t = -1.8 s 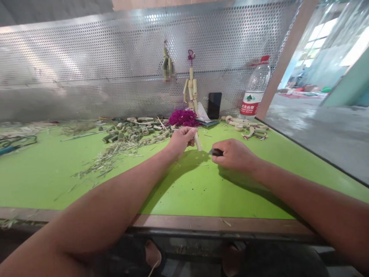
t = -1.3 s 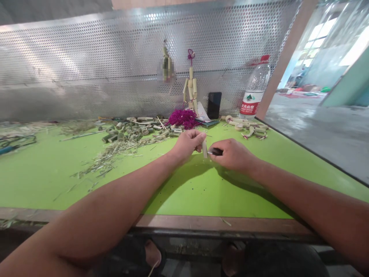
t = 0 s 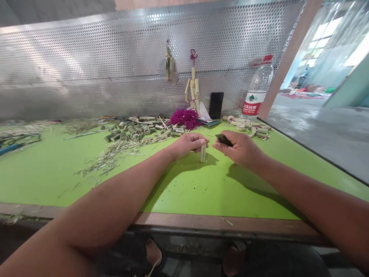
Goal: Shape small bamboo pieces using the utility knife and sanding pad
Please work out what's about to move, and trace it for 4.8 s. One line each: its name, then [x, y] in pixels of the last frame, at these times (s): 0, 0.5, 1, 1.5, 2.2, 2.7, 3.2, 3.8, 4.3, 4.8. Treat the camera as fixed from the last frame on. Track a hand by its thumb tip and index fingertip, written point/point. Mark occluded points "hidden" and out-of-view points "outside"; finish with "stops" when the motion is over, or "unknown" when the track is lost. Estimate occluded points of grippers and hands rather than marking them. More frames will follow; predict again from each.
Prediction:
dark sanding pad: [224, 140] [214, 143] [214, 145] [213, 147] [213, 148] [212, 148] [211, 152] [211, 150] stops
right hand: [213, 146]/[222, 150] [213, 146]/[216, 151] [213, 148]/[215, 152] [211, 150]/[216, 155] [211, 149]/[217, 154] [210, 150]/[216, 155] [209, 155]/[216, 159] [209, 155]/[215, 159] [210, 149]/[217, 155] [208, 153]/[214, 157]

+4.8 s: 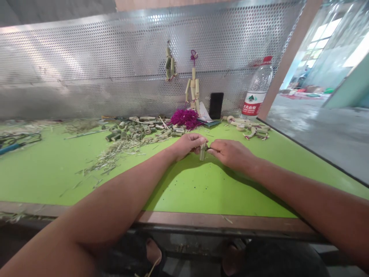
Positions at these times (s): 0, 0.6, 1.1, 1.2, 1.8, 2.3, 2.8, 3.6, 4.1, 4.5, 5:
small pale bamboo piece: [202, 152] [203, 152] [203, 152] [203, 151] [202, 150] [199, 143] [200, 144] [204, 154] stops
dark sanding pad: [212, 148] [211, 148] [212, 152] [212, 152] [217, 151] [230, 135] [229, 141] stops
yellow and black utility knife: hidden hidden hidden hidden hidden [245, 158] [245, 158] [214, 148] [210, 157] [212, 149] [211, 159]
left hand: [207, 140]/[206, 145] [207, 140]/[206, 145] [207, 140]/[206, 145] [207, 140]/[206, 145] [206, 139]/[206, 144] [199, 131]/[201, 136] [201, 132]/[203, 137] [208, 141]/[206, 146] stops
right hand: [208, 153]/[213, 157] [210, 150]/[215, 155] [208, 155]/[213, 158] [207, 156]/[213, 158] [206, 161]/[212, 163] [223, 139]/[224, 137] [224, 148]/[226, 144] [210, 149]/[215, 154] [207, 157]/[213, 161] [208, 151]/[214, 157] [206, 161]/[213, 164]

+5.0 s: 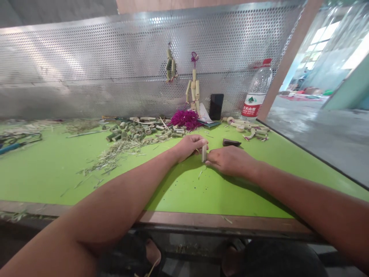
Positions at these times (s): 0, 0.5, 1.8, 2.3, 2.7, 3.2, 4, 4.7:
yellow and black utility knife: [211, 160] [215, 147] [216, 148] [212, 155] [215, 145] [215, 146] [214, 145] [213, 152]
right hand: [206, 162]/[213, 165] [210, 148]/[216, 154] [209, 149]/[217, 156] [208, 155]/[216, 160] [211, 146]/[217, 152] [209, 148]/[215, 154] [209, 147]/[214, 152] [206, 155]/[212, 159]

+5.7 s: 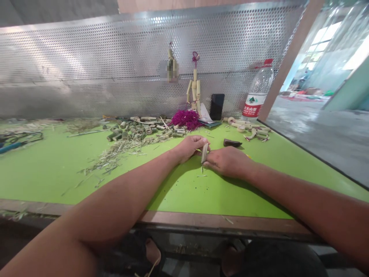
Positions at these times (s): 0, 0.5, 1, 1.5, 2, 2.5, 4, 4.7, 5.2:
yellow and black utility knife: [211, 162] [215, 146] [212, 159] [215, 146] [214, 151] [211, 162] [214, 147] [214, 147] [212, 157]
right hand: [205, 163]/[209, 164] [210, 147]/[216, 152] [206, 161]/[210, 161] [209, 147]/[215, 151] [208, 151]/[213, 156] [206, 163]/[214, 165] [209, 148]/[215, 153] [209, 148]/[216, 153] [206, 159]/[213, 161]

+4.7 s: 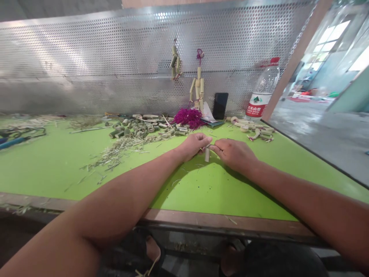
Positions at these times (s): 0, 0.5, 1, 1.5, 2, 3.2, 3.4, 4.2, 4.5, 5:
yellow and black utility knife: [217, 146] [214, 157] [215, 153] [216, 147] [215, 151] [213, 159] [215, 153] [213, 159] [216, 148] [216, 152]
right hand: [211, 147]/[218, 153] [208, 158]/[215, 161] [209, 154]/[217, 159] [212, 147]/[219, 153] [209, 153]/[217, 158] [208, 157]/[216, 160] [209, 155]/[217, 159] [208, 159]/[213, 161] [210, 150]/[217, 155] [209, 153]/[216, 158]

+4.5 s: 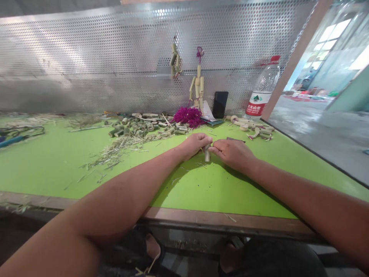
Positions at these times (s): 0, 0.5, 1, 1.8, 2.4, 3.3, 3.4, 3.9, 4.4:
yellow and black utility knife: [216, 147] [216, 151] [215, 155] [214, 152] [216, 146] [217, 145] [217, 144] [217, 147] [217, 149]
right hand: [210, 149]/[217, 154] [209, 152]/[216, 156] [209, 156]/[216, 159] [209, 153]/[217, 156] [210, 148]/[216, 153] [211, 146]/[217, 150] [211, 146]/[218, 150] [211, 148]/[217, 152] [211, 149]/[217, 153]

